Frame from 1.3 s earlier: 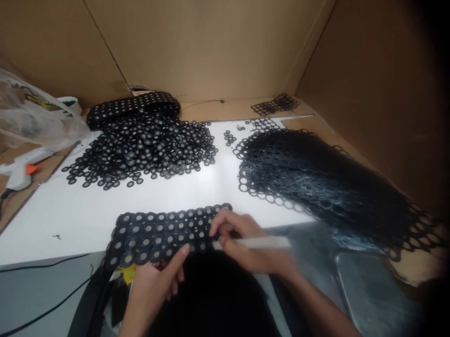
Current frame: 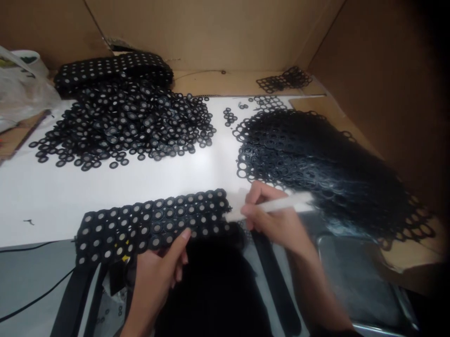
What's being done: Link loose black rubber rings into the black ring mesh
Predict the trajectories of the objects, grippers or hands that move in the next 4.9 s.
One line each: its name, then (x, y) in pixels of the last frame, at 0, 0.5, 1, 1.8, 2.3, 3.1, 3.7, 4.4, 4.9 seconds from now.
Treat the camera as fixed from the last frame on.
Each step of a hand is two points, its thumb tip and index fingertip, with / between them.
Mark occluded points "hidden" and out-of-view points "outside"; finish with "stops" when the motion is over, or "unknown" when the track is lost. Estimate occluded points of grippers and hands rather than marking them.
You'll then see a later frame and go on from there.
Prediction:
white pen-shaped tool: (271, 206) (271, 208) (256, 216) (251, 227) (265, 220) (260, 278) (276, 236) (275, 242) (279, 221)
left hand: (187, 231)/(179, 261) (202, 233)/(200, 246) (200, 233)/(199, 244) (202, 231)/(196, 246) (202, 229)/(195, 264) (213, 236)/(199, 257) (215, 231)/(203, 271) (218, 234)/(202, 262) (216, 233)/(200, 263)
right hand: (231, 207)/(253, 213) (251, 192)/(252, 218) (239, 208)/(238, 215) (233, 220)/(229, 215) (250, 209)/(243, 209) (229, 241)/(221, 249) (255, 224)/(250, 225) (253, 229)/(247, 230) unknown

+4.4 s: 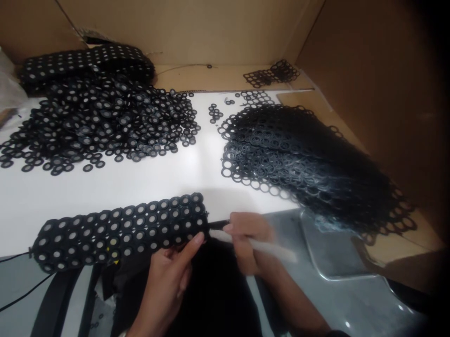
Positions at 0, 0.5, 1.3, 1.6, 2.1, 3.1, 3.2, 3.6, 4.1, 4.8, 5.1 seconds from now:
black rubber ring mesh strip: (122, 232) (123, 232) (154, 216) (162, 199) (178, 163) (182, 169) (180, 166) (182, 166) (183, 165) (178, 167) (178, 172)
white pen-shaped tool: (253, 245) (258, 223) (265, 190) (220, 158) (176, 113) (170, 113) (172, 113) (184, 117) (183, 117) (178, 110) (176, 112)
small black rubber ring: hidden hidden hidden hidden hidden hidden hidden hidden hidden (134, 96) (142, 109)
left hand: (201, 236)/(185, 267) (198, 236)/(183, 267) (106, 222)/(96, 216) (108, 172)/(105, 157) (131, 100)/(132, 78) (107, 80)/(119, 86) (84, 61)/(99, 68) (90, 79)/(98, 81) (84, 72)/(97, 77) (114, 84)/(128, 83) (133, 98)/(146, 100)

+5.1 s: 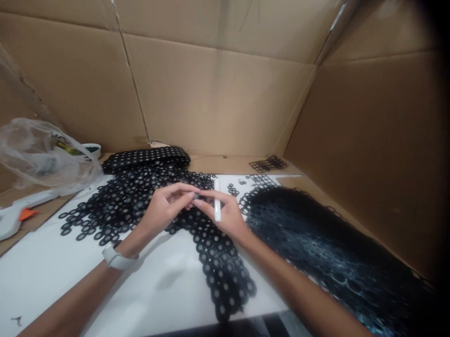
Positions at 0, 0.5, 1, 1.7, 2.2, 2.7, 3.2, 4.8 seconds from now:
left hand: (194, 193)/(198, 191) (197, 195)/(199, 194) (194, 195)/(199, 193) (195, 194)/(198, 193) (195, 194)/(199, 192) (197, 195)/(199, 193) (196, 196)/(199, 193) (203, 330)/(220, 321)

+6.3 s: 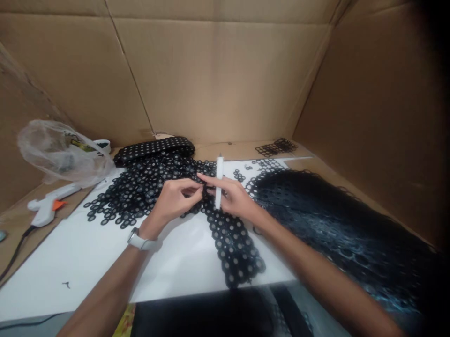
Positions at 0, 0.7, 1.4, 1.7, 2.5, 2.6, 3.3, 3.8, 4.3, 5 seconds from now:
black rubber ring mesh strip: (229, 232) (231, 214) stops
white pen-shaped tool: (219, 183) (234, 172) (235, 177) (232, 176) (231, 178) (234, 175) stops
left hand: (201, 189)/(205, 191) (176, 166)/(178, 168) (195, 177)/(199, 170) (207, 182)/(213, 175) (187, 169)/(189, 169) (174, 163)/(178, 164) (184, 168)/(181, 167) (195, 176)/(191, 166) (194, 176)/(193, 173) (191, 172)/(190, 170)
right hand: (215, 192)/(198, 174) (223, 175)/(220, 159) (216, 177)/(218, 166) (212, 184)/(212, 172) (213, 183)/(224, 189) (215, 181)/(226, 187) (217, 180)/(225, 184) (216, 180)/(223, 185) (217, 180)/(224, 184) (218, 178)/(227, 183)

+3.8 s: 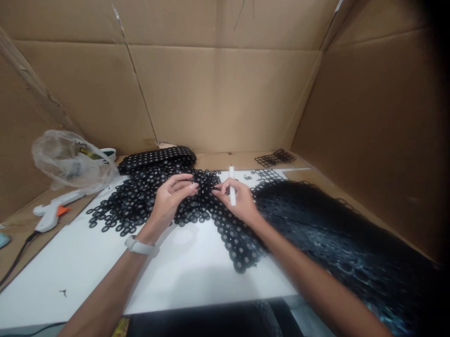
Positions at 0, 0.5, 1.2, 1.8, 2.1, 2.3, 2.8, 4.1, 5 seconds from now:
black rubber ring mesh strip: (229, 225) (229, 224) (230, 224) (229, 222) (230, 222) (231, 223) (232, 224) (227, 217) (220, 221)
white pen-shaped tool: (232, 185) (232, 185) (234, 184) (234, 184) (233, 186) (236, 187) (233, 188) (232, 189) (223, 195)
left hand: (195, 185)/(192, 176) (194, 186)/(193, 182) (192, 182)/(191, 179) (175, 174)/(169, 168) (189, 182)/(190, 176) (203, 192)/(204, 197) (207, 195)/(209, 185) (162, 171)/(163, 170) (206, 202)/(205, 192)
right hand: (215, 190)/(222, 195) (216, 189)/(223, 194) (218, 188)/(225, 193) (215, 190)/(223, 191) (216, 198)/(226, 193) (217, 196)/(231, 191) (211, 195)/(229, 195) (218, 200)/(228, 193) (214, 203)/(220, 211)

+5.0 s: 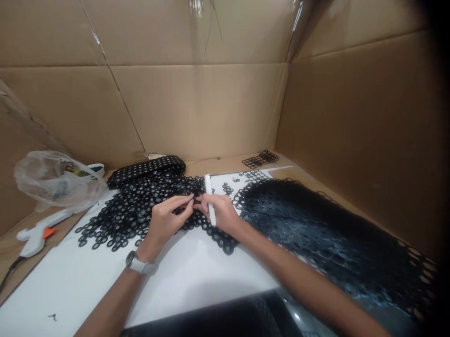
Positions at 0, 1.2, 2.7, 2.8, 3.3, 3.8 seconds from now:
black rubber ring mesh strip: (210, 225) (206, 212) (206, 212) (207, 210) (204, 214) (202, 213)
white pen-shaped tool: (210, 199) (221, 188) (219, 193) (219, 192) (215, 194) (212, 194)
left hand: (195, 208)/(193, 198) (142, 185)/(143, 183) (151, 184)/(147, 180) (159, 186)/(157, 180) (191, 200)/(195, 193) (187, 197)/(190, 199)
right hand: (203, 208)/(209, 215) (203, 197)/(217, 194) (204, 198)/(215, 199) (205, 198)/(215, 199) (200, 201)/(212, 204) (198, 201)/(210, 205)

